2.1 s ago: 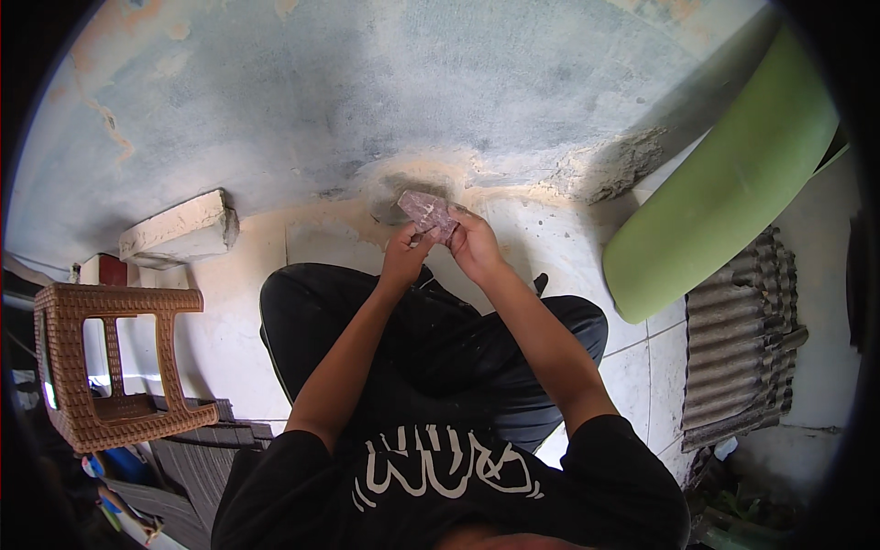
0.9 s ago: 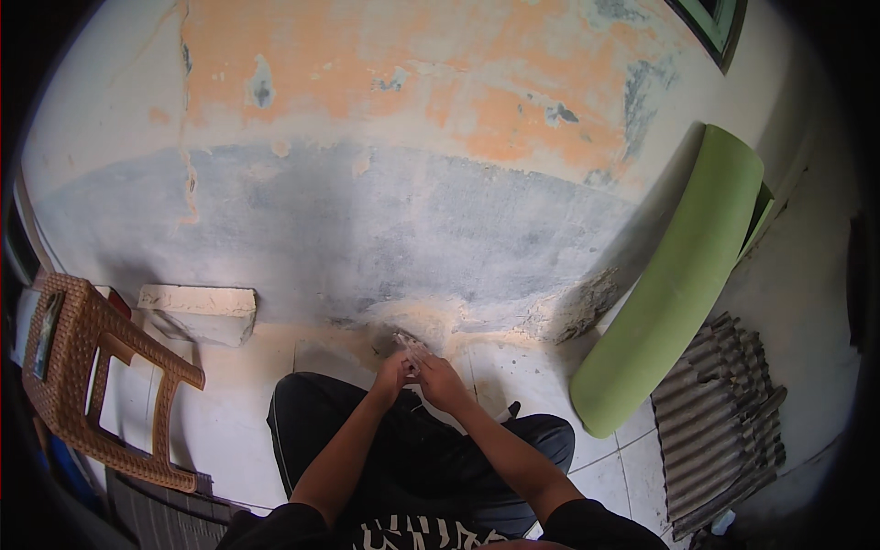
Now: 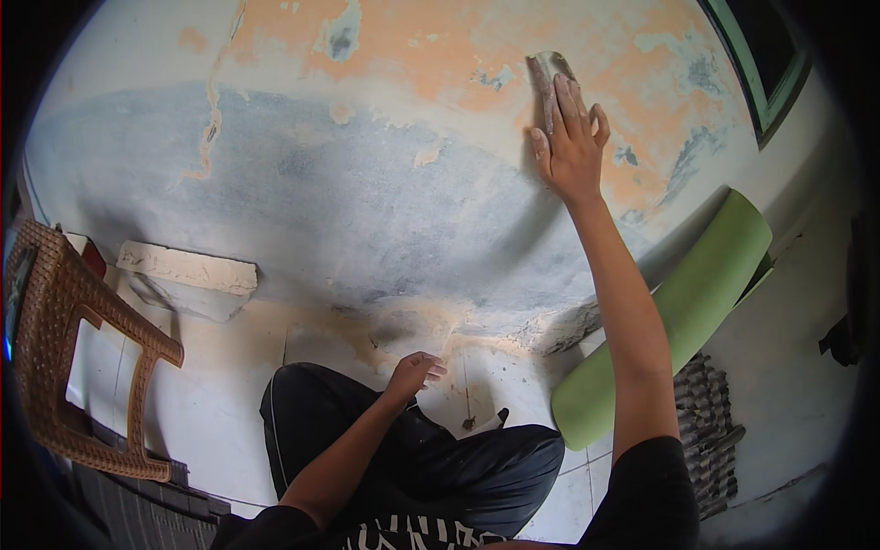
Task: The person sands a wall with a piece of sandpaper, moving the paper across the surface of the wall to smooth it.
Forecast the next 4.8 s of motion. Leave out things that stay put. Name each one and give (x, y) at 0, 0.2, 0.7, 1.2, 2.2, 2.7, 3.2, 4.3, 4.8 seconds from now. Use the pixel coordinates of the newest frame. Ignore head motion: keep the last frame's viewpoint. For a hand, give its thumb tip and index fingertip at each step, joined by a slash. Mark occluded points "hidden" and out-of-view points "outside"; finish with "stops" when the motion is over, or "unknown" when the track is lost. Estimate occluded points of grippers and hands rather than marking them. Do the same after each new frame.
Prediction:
folded piece of sandpaper: (553, 82) (554, 72) (429, 179) (540, 78) (504, 86) (435, 235) (503, 78) (431, 166) (528, 99)
left hand: (431, 358)/(439, 363) (439, 363)/(446, 368) (439, 368)/(444, 370) (448, 380)/(446, 379) (450, 391)/(445, 389) (449, 392)/(441, 386) (453, 399)/(444, 395) (451, 406)/(441, 400) (449, 406)/(438, 398)
right hand: (539, 124)/(549, 87) (523, 119)/(546, 77) (440, 229)/(433, 185) (491, 131)/(529, 73) (487, 134)/(497, 90) (458, 253)/(442, 231) (490, 116)/(490, 80) (440, 201)/(435, 170) (514, 134)/(518, 93)

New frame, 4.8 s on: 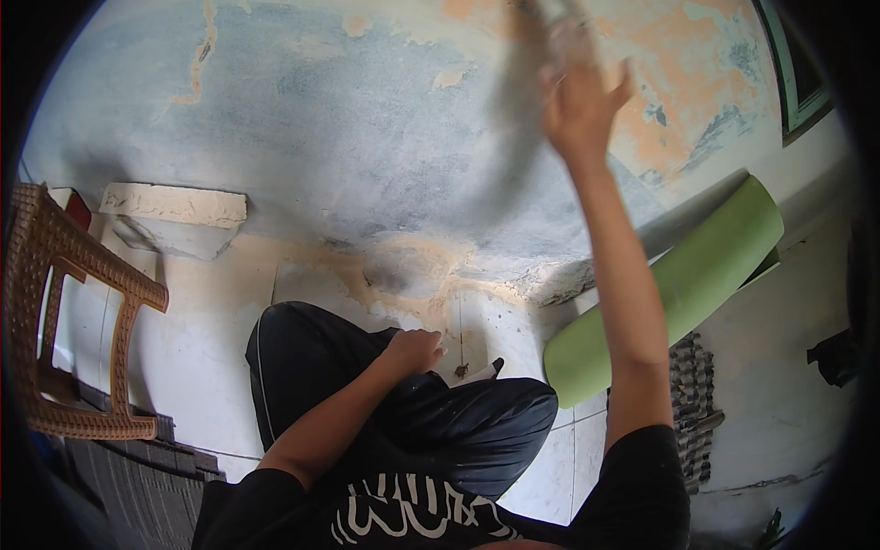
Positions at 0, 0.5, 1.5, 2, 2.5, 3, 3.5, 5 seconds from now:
folded piece of sandpaper: (565, 33) (473, 113) (431, 319) (433, 323) (423, 317) (438, 263) (642, 45) (513, 61)
left hand: (444, 352)/(432, 343) (441, 351)/(429, 343) (423, 299)/(433, 309) (421, 312)/(426, 317) (418, 310)/(421, 312) (434, 264)/(437, 261) (613, 50)/(640, 47) (472, 75)/(528, 62)
right hand: (545, 66)/(554, 25) (469, 144)/(467, 110) (449, 317)/(437, 309) (437, 327)/(430, 318) (423, 317)/(428, 307) (443, 296)/(443, 292) (412, 334)/(418, 320) (458, 407)/(453, 391)

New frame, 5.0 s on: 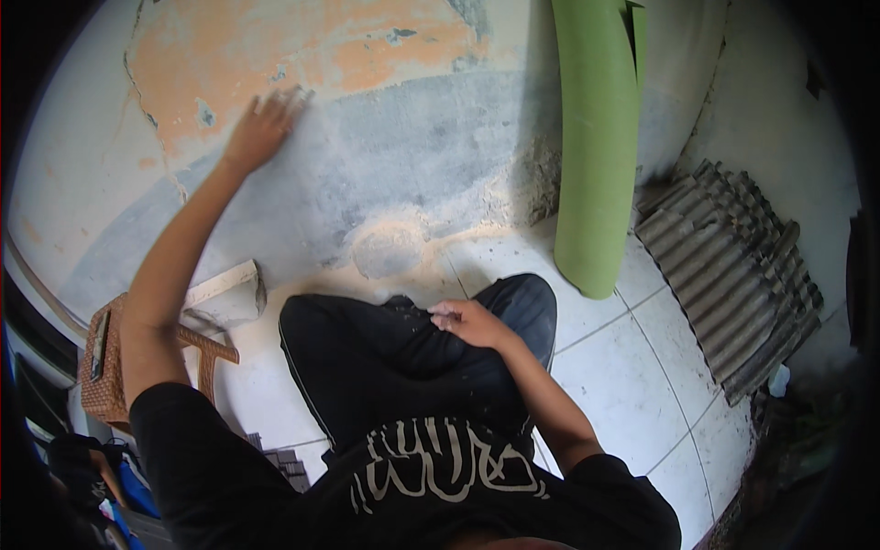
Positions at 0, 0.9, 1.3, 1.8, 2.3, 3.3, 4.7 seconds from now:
folded piece of sandpaper: (293, 102) (478, 224) (477, 283) (464, 149) (399, 47) (426, 118) (450, 223)
left hand: (284, 124)/(298, 96) (470, 227)/(471, 234) (478, 274)/(471, 275) (458, 272)/(445, 268) (459, 269)/(449, 270) (458, 279)/(448, 277) (444, 268)/(437, 258)
right hand: (438, 321)/(431, 311) (472, 254)/(483, 213) (480, 280)/(472, 273) (467, 149)/(469, 145) (403, 60)/(396, 43) (437, 128)/(423, 111) (449, 224)/(445, 223)

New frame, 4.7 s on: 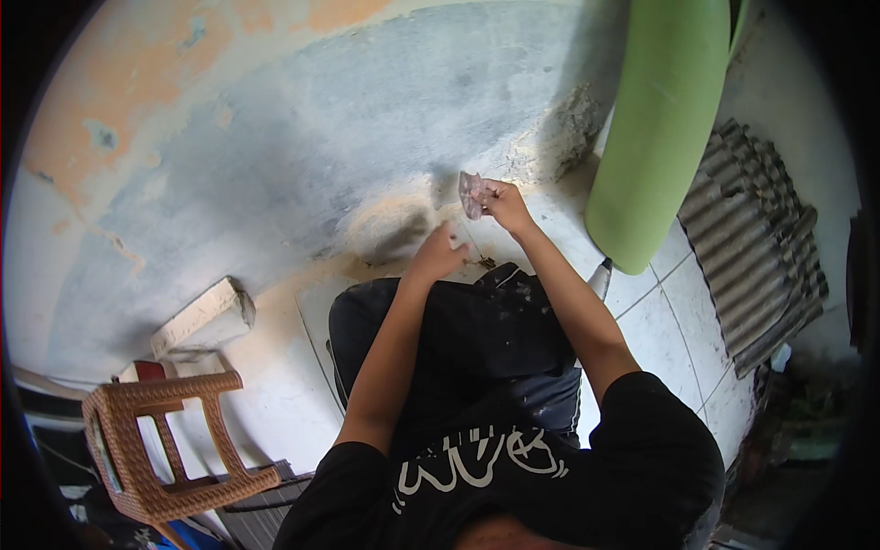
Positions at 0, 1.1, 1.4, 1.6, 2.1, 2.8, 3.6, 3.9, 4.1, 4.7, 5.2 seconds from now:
folded piece of sandpaper: (472, 194) (378, 154) (369, 40) (370, 70) (391, 143) (385, 168) (405, 132) (404, 185) (412, 134) (417, 132) (407, 126)
left hand: (470, 254)/(457, 238) (387, 152)/(386, 144) (358, 54)/(377, 35) (362, 88)/(380, 67) (390, 156)/(403, 136) (381, 180)/(392, 165) (402, 150)/(415, 134) (412, 201)/(419, 184) (417, 152)/(425, 135) (415, 149)/(428, 130) (407, 142)/(418, 128)
right hand: (471, 196)/(464, 193) (474, 229)/(480, 228) (469, 241)/(474, 240) (470, 245)/(475, 241) (478, 246)/(483, 240) (481, 251)/(487, 246) (480, 254)/(486, 246) (480, 253)/(486, 246) (479, 253)/(485, 246) (480, 254)/(487, 246) (474, 254)/(479, 246)

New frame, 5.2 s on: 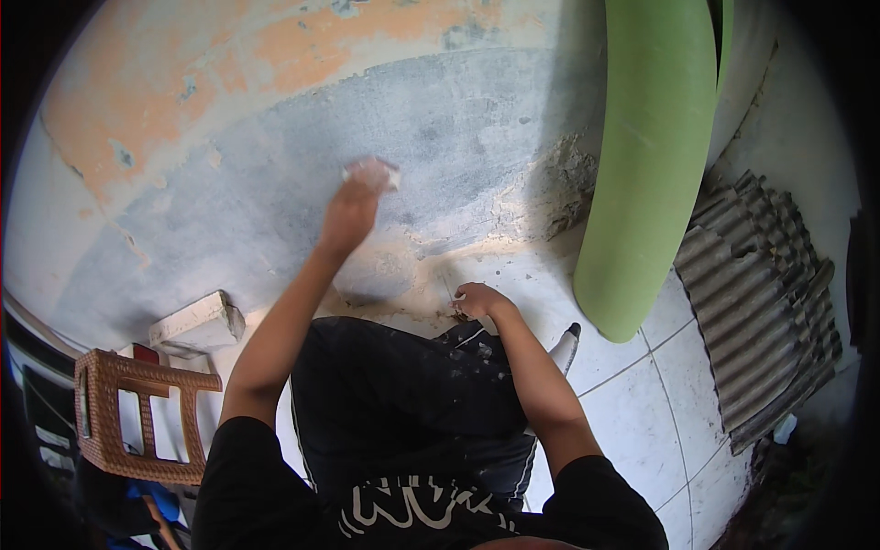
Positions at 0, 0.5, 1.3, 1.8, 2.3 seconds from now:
folded piece of sandpaper: (374, 175) (401, 135) (367, 66) (431, 195) (451, 42)
left hand: (373, 190)/(385, 177) (398, 149)/(413, 130) (374, 87)/(390, 66) (432, 209)/(445, 199) (452, 70)/(474, 56)

